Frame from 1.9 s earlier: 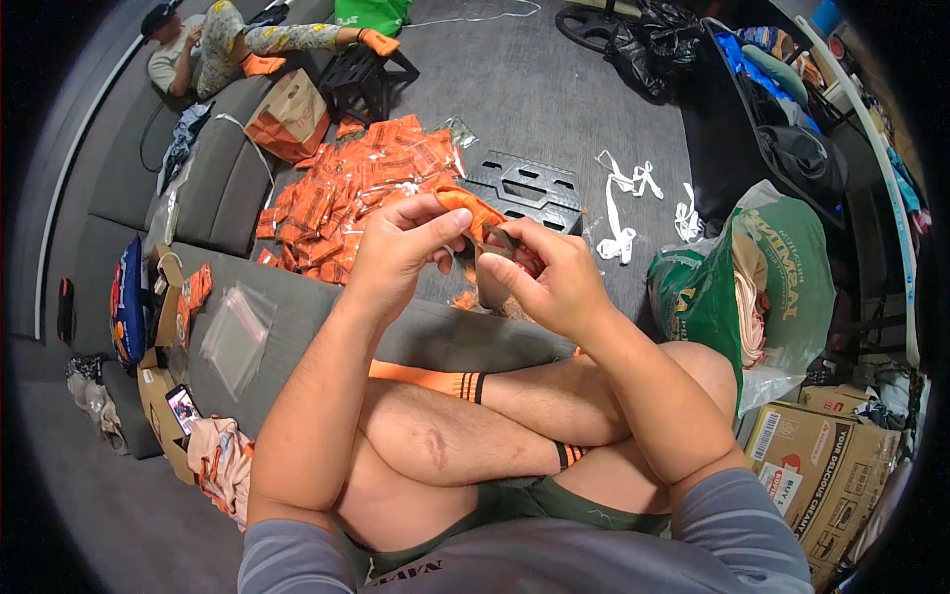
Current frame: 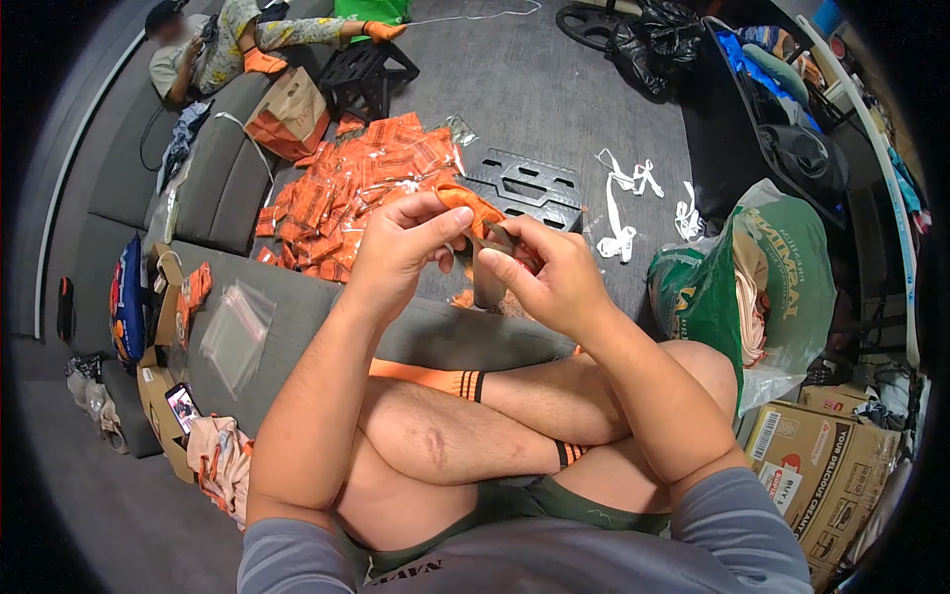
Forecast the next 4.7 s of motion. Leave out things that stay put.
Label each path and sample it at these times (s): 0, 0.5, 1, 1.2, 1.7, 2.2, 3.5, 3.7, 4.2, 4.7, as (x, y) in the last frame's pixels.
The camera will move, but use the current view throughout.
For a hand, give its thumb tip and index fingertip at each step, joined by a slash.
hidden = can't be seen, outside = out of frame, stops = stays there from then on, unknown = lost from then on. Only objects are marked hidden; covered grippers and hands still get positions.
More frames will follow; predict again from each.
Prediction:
orange and cream fabric sleeve: (481, 238) (481, 237) (489, 249) (487, 249) (484, 235) (509, 271) (523, 274) (515, 284) (491, 289) (497, 267)
red-handled thread snips: (505, 245) (513, 237) (512, 234) (514, 240) (522, 242) (547, 216) (566, 220) (545, 242) (508, 261) (535, 236)
right hand: (491, 258)/(502, 241) (496, 251)/(504, 236) (500, 245)/(507, 221) (499, 251)/(507, 227) (500, 241)/(508, 218) (526, 233)/(515, 224) (563, 243)/(559, 246) (540, 267)/(539, 269) (486, 273)/(477, 256) (503, 244)/(495, 235)

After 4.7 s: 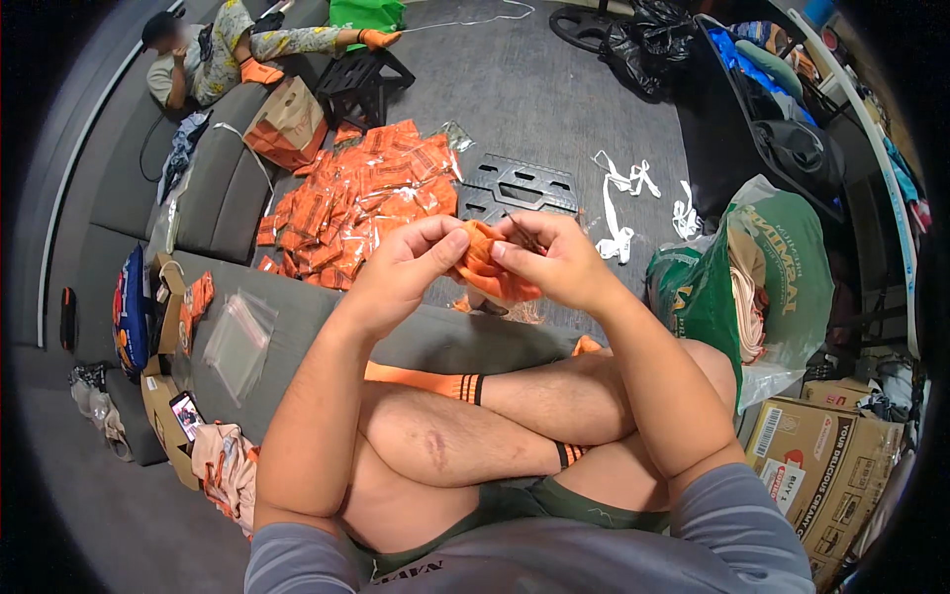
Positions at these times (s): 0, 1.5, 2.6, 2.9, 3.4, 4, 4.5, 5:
orange and cream fabric sleeve: (491, 272) (498, 293) (499, 294) (496, 284) (490, 265) (477, 245) (483, 265) (494, 273)
red-handled thread snips: (528, 241) (512, 256) (529, 257) (561, 232) (625, 200) (542, 234) (531, 238) (556, 223)
left hand: (463, 233)/(482, 244) (463, 237)/(478, 246) (472, 245)/(482, 259) (464, 241)/(472, 256) (451, 216)/(465, 228) (433, 203)/(446, 211) (429, 214)/(435, 219) (461, 236)/(473, 253)
right hand: (497, 249)/(490, 240) (487, 269)/(504, 246) (491, 262)/(492, 229) (523, 222)/(524, 218) (604, 204)/(612, 184) (502, 234)/(514, 217) (502, 243)/(493, 256) (532, 212)/(514, 227)

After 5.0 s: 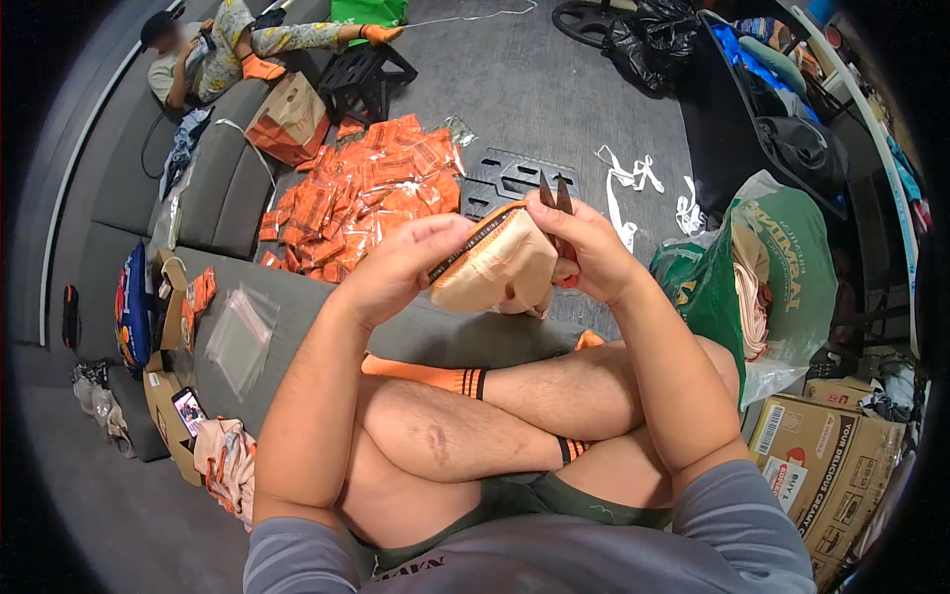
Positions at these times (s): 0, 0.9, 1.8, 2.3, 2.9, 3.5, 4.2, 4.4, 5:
orange and cream fabric sleeve: (496, 266) (457, 263) (459, 293) (539, 243) (527, 240) (462, 253) (472, 219) (479, 234) (476, 244)
red-handled thread snips: (558, 215) (588, 186) (522, 232) (641, 186) (628, 169) (509, 239) (578, 223) (573, 218) (563, 192)
left hand: (463, 229)/(475, 246) (434, 198)/(454, 208) (463, 236)/(471, 255) (504, 270)/(499, 274) (457, 195)/(475, 200) (420, 180)/(430, 175) (376, 169)/(391, 167) (432, 212)/(438, 217) (395, 184)/(415, 198)
right hand: (535, 205)/(517, 220) (572, 177)/(570, 176) (495, 260)/(485, 234) (589, 205)/(607, 201) (598, 182)/(606, 186) (490, 246)/(486, 209) (570, 179)/(559, 161) (570, 180)/(555, 161) (532, 193)/(516, 197)

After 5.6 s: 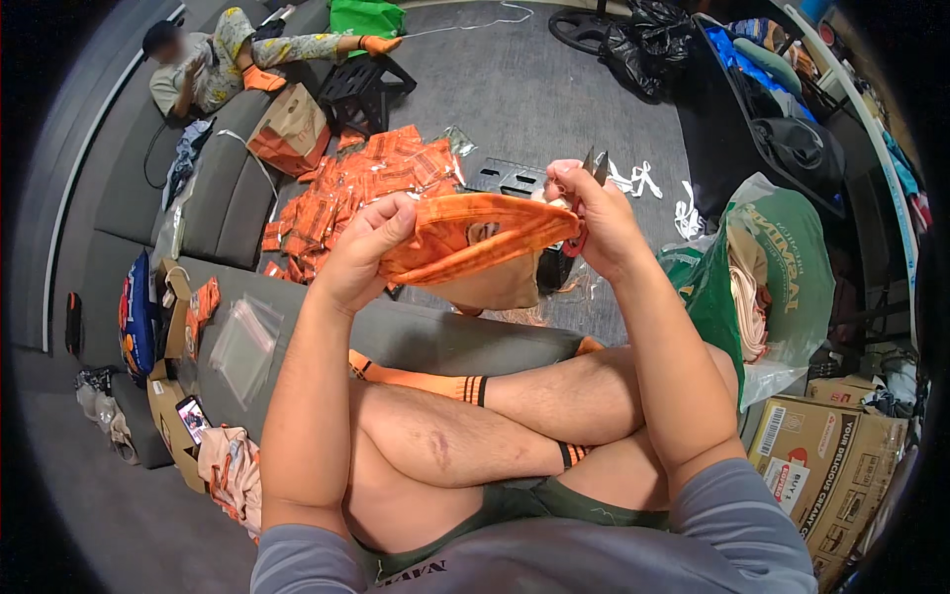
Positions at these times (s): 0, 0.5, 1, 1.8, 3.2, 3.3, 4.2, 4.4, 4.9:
orange and cream fabric sleeve: (478, 248) (422, 246) (424, 240) (377, 457) (393, 377) (387, 359) (387, 380) (386, 375) (391, 357)
red-handled thread snips: (588, 190) (645, 201) (515, 233) (499, 501) (500, 241) (482, 260) (480, 267) (485, 266) (488, 252)
left hand: (402, 203)/(419, 218) (374, 185)/(404, 190) (358, 178)/(400, 178) (277, 534)/(283, 530) (433, 272)/(433, 268) (426, 254)/(427, 256) (417, 298)/(409, 283) (416, 294)/(403, 281) (428, 273)/(417, 258)
right hand: (565, 164)/(551, 169) (645, 156)/(649, 151) (483, 237)/(484, 222) (497, 544)/(467, 537) (467, 267)/(462, 253) (450, 285)/(443, 270) (439, 282)/(437, 282) (448, 280)/(451, 286) (467, 254)/(457, 261)

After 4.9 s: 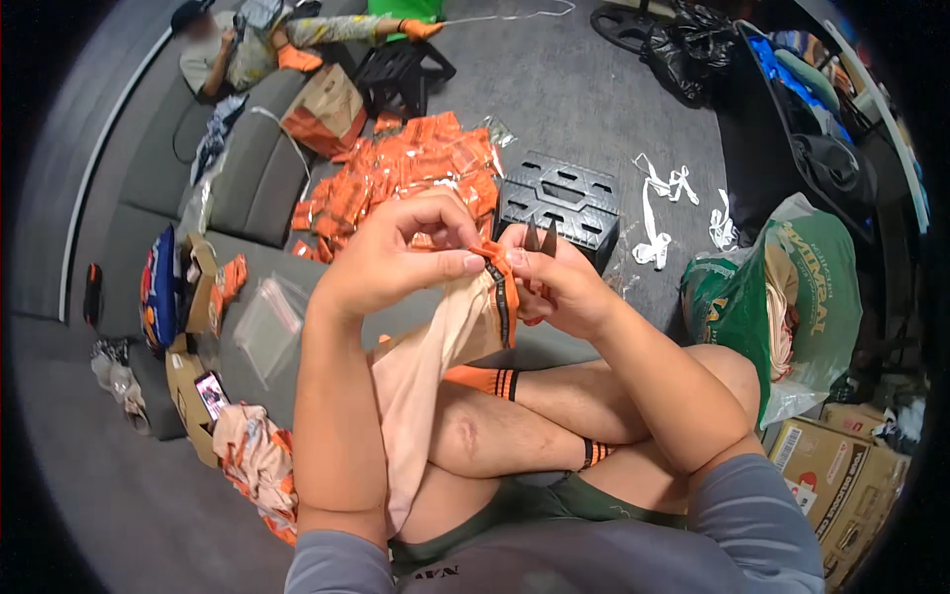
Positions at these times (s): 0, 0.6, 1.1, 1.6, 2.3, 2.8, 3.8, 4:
orange and cream fabric sleeve: (433, 353) (544, 276) (519, 255) (517, 273) (525, 281) (512, 275) stops
red-handled thread snips: (539, 252) (605, 222) (603, 206) (577, 253) (601, 222) (588, 234) (553, 260) (560, 255)
left hand: (479, 271)/(469, 254) (532, 210)/(535, 214) (474, 198)/(499, 204) (501, 213)/(527, 228) (520, 224)/(540, 237) (503, 216)/(516, 220) (514, 221)/(525, 223) unknown
right hand: (519, 253)/(507, 259) (578, 223)/(564, 223) (572, 199)/(573, 202) (542, 244)/(546, 231) (573, 207)/(567, 226) (576, 191)/(552, 203) (529, 271)/(548, 264) (536, 266)/(552, 264)

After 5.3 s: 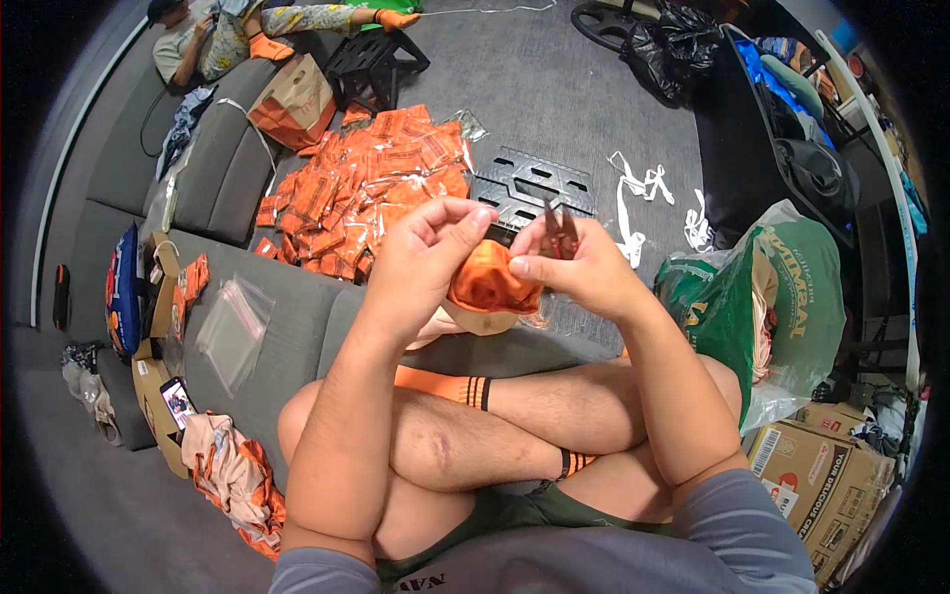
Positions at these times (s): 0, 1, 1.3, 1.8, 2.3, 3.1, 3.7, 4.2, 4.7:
orange and cream fabric sleeve: (487, 291) (517, 266) (502, 273) (520, 261) (515, 252) (492, 274) (482, 274) (487, 277) (489, 279)
red-handled thread snips: (558, 236) (580, 219) (585, 220) (556, 234) (589, 232) (594, 218) (528, 264) stops
left hand: (479, 209)/(488, 213) (485, 208)/(508, 225) (483, 207)/(505, 223) (494, 236)/(507, 239) (482, 244)/(490, 247) (471, 218)/(491, 231) (477, 217)/(500, 232) (487, 225)/(509, 239) (487, 223)/(509, 236)
right hand: (517, 260)/(516, 251) (539, 228)/(531, 207) (529, 251)/(532, 236) (524, 260)/(527, 237) (540, 253)/(552, 240) (542, 226)/(548, 224) (502, 268)/(503, 275) (501, 268)/(500, 269) (506, 266)/(499, 265)

